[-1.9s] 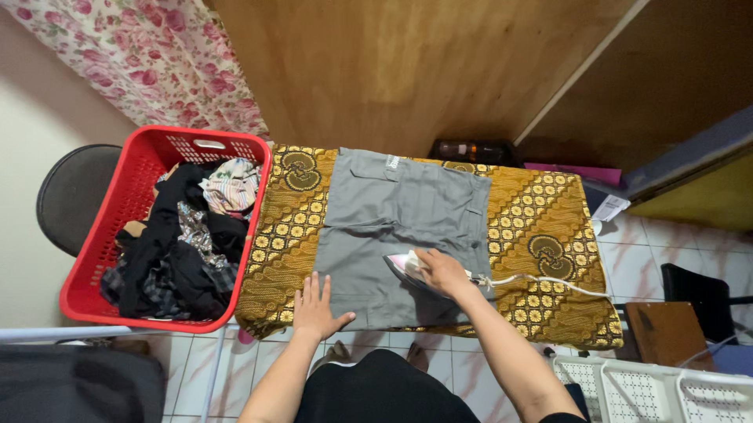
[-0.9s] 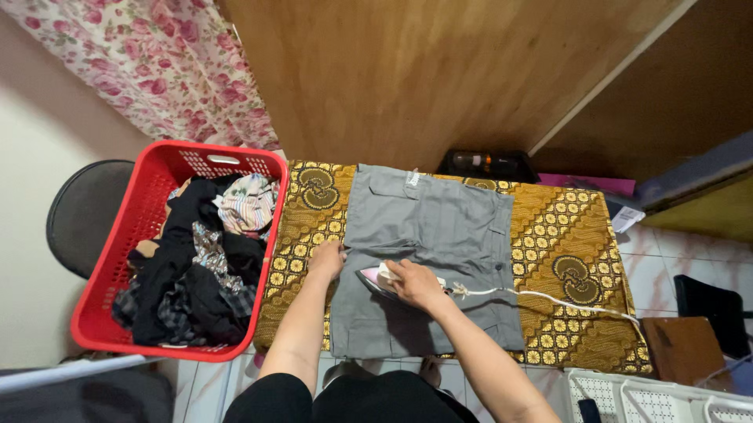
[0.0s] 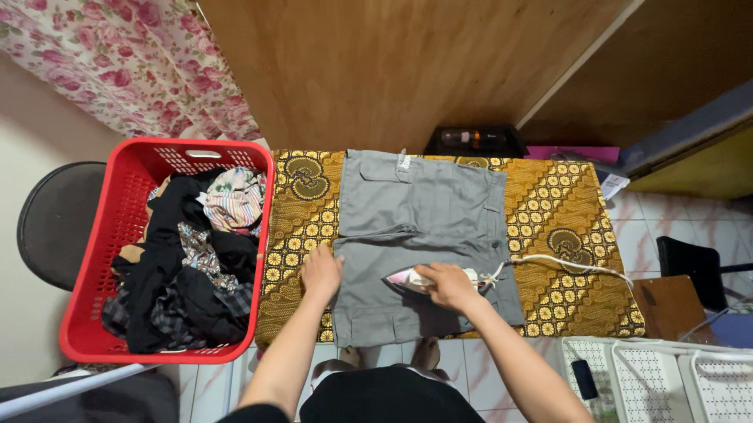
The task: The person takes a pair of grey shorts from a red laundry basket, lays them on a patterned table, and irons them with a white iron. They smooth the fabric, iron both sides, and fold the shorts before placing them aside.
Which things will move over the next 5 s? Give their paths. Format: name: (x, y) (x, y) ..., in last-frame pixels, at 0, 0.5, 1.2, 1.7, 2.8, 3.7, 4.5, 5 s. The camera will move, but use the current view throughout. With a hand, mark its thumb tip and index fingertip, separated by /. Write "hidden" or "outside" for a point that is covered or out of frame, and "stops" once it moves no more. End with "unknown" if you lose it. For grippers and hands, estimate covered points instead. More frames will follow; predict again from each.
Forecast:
white and pink iron: (426, 281) (394, 295) (415, 315) (409, 311) (425, 278) (410, 288) (392, 268) (386, 273)
left hand: (342, 257)/(323, 249) (346, 335)/(329, 339) (339, 329)/(331, 341) (338, 266)/(324, 252) (349, 304)/(324, 303) (343, 320)/(328, 322) (328, 265)/(314, 256) (333, 238)/(328, 234)
right hand: (427, 288)/(417, 268) (391, 303)/(380, 283) (415, 322)/(401, 301) (406, 315)/(394, 296) (420, 281)/(420, 258) (407, 291)/(398, 273) (385, 269)/(381, 249) (381, 276)/(374, 255)

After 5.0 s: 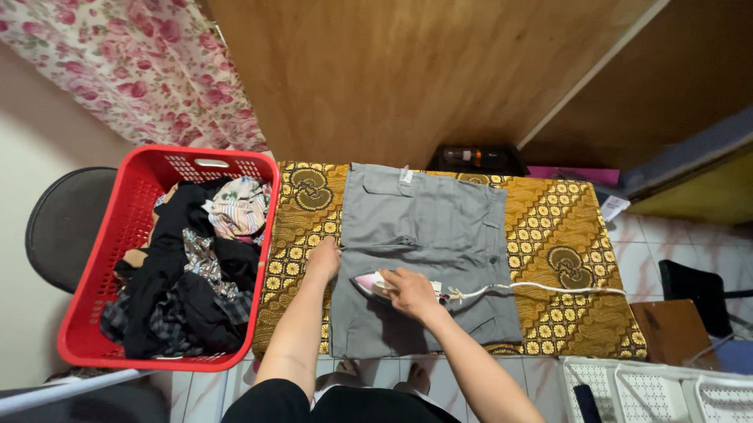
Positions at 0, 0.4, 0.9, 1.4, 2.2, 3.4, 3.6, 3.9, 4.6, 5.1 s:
white and pink iron: (393, 288) (415, 287) (474, 297) (479, 314) (515, 313) (531, 311) (530, 312) (507, 321) (454, 347) (447, 331)
left hand: (340, 252)/(335, 247) (349, 266)/(331, 248) (386, 322)/(373, 286) (415, 343)/(396, 308) (419, 343)/(397, 308) (421, 346)/(399, 308) (416, 345)/(397, 310) (378, 343)/(347, 322) (344, 346)/(341, 351) (339, 342)/(330, 347)
right hand: (388, 291)/(381, 269) (409, 287)/(407, 268) (474, 294)/(479, 275) (478, 314)/(481, 292) (515, 300)/(529, 284) (534, 302)/(552, 287) (532, 301)/(549, 286) (513, 317)/(519, 296) (451, 347)/(448, 326) (446, 330)/(443, 310)

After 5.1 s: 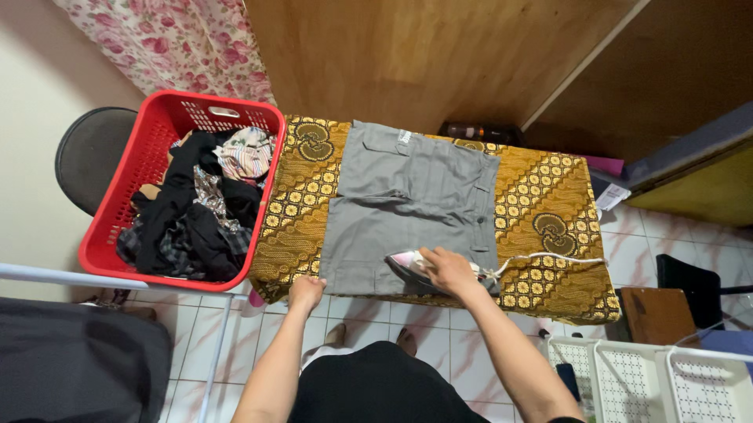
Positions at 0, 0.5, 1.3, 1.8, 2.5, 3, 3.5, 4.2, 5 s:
white and pink iron: (424, 269) (441, 255) (409, 245) (383, 234) (373, 230) (368, 232) (374, 253) (375, 267) (415, 263)
left hand: (326, 280)/(318, 285) (324, 281)/(317, 283) (320, 278)/(310, 281) (325, 219)/(317, 214) (335, 204)/(325, 196) (336, 218)/(324, 216) (327, 271)/(312, 277) (324, 276)/(315, 279) (322, 279)/(312, 281)
right hand: (423, 268)/(421, 251) (438, 247)/(444, 233) (405, 244)/(404, 228) (374, 234)/(372, 218) (366, 234)/(363, 216) (362, 238)/(356, 222) (366, 257)/(360, 242) (369, 269)/(363, 253) (414, 262)/(412, 245)

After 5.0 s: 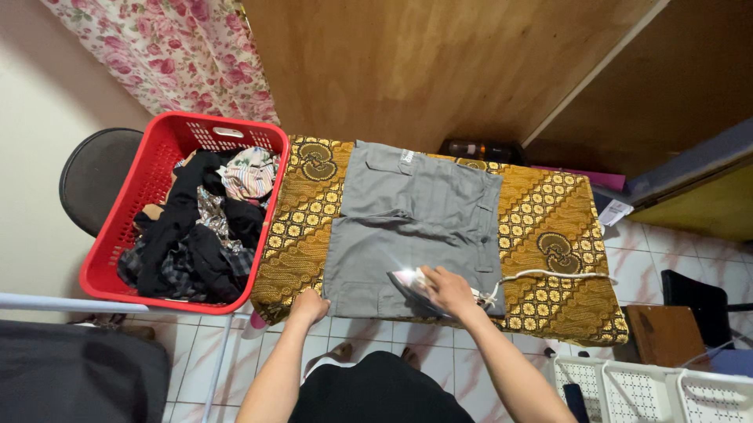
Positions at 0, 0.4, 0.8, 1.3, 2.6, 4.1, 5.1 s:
white and pink iron: (424, 288) (413, 268) (409, 253) (423, 257) (580, 260) (579, 267) (579, 267)
grey cargo shorts: (415, 230) (417, 230) (418, 229) (417, 231) (426, 235) stops
left hand: (329, 302)/(319, 304) (330, 303)/(316, 304) (329, 303)/(316, 302) (329, 305)/(316, 302) (401, 298)/(397, 280) (413, 239)/(406, 221) (414, 235)/(406, 234)
right hand: (423, 287)/(421, 270) (408, 265)/(408, 249) (399, 251)/(402, 236) (416, 254)/(418, 239) (563, 271)/(577, 268) (485, 277)/(496, 264) (486, 276)/(502, 267)

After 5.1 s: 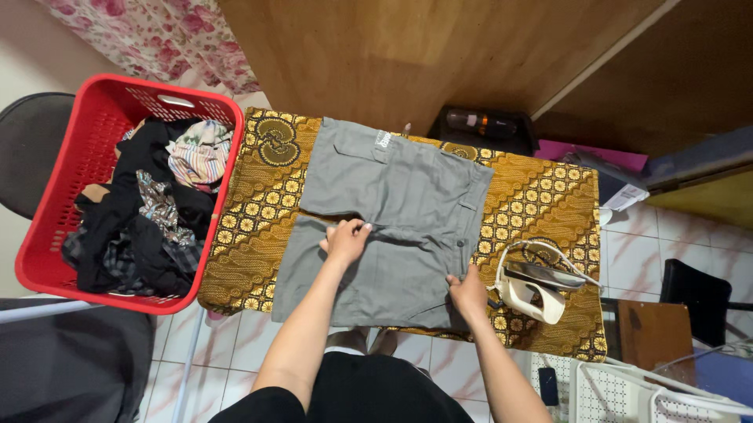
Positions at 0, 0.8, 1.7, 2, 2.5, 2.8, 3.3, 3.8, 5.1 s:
grey cargo shorts: (386, 230) (392, 254) (388, 299) (371, 295) (355, 278) (359, 257) (363, 255) (368, 251) (361, 252)
left hand: (370, 229)/(363, 226) (346, 221)/(337, 210) (285, 279)/(277, 267) (266, 273)/(254, 266) (262, 231)/(255, 225) (277, 201)/(262, 182) (277, 276)/(251, 278) (278, 285)/(264, 289) (269, 276)/(258, 283)
right hand: (448, 276)/(469, 267) (482, 259)/(479, 247) (498, 277)/(501, 267) (488, 287)/(493, 277) (463, 264)/(466, 256) (455, 236)/(461, 232) (444, 289)/(469, 281) (452, 288)/(470, 285) (449, 295)/(468, 295)

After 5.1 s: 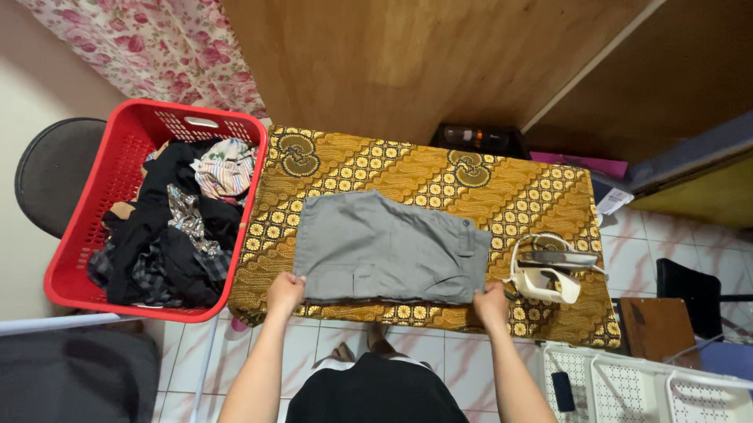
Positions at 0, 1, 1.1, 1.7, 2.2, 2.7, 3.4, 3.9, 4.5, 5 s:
white and pink iron: (549, 275) (549, 275) (549, 275) (549, 275) (549, 275) (549, 275) (577, 261) (522, 265) (459, 260) (453, 252)
left hand: (305, 277)/(293, 285) (330, 224)/(305, 198) (333, 225)/(309, 198) (351, 305)/(349, 269) (308, 290)/(317, 266) (346, 312)/(347, 275) (408, 309)/(411, 281) (402, 291)/(398, 279) (387, 290)/(373, 261) (386, 290)/(374, 261)
right hand: (475, 287)/(492, 286) (422, 250)/(445, 222) (422, 250)/(446, 224) (424, 299)/(432, 263) (474, 299)/(468, 283) (495, 298)/(517, 284) (552, 270)/(572, 264) (511, 264)/(506, 241) (450, 250)/(455, 229) (444, 249)/(451, 227)

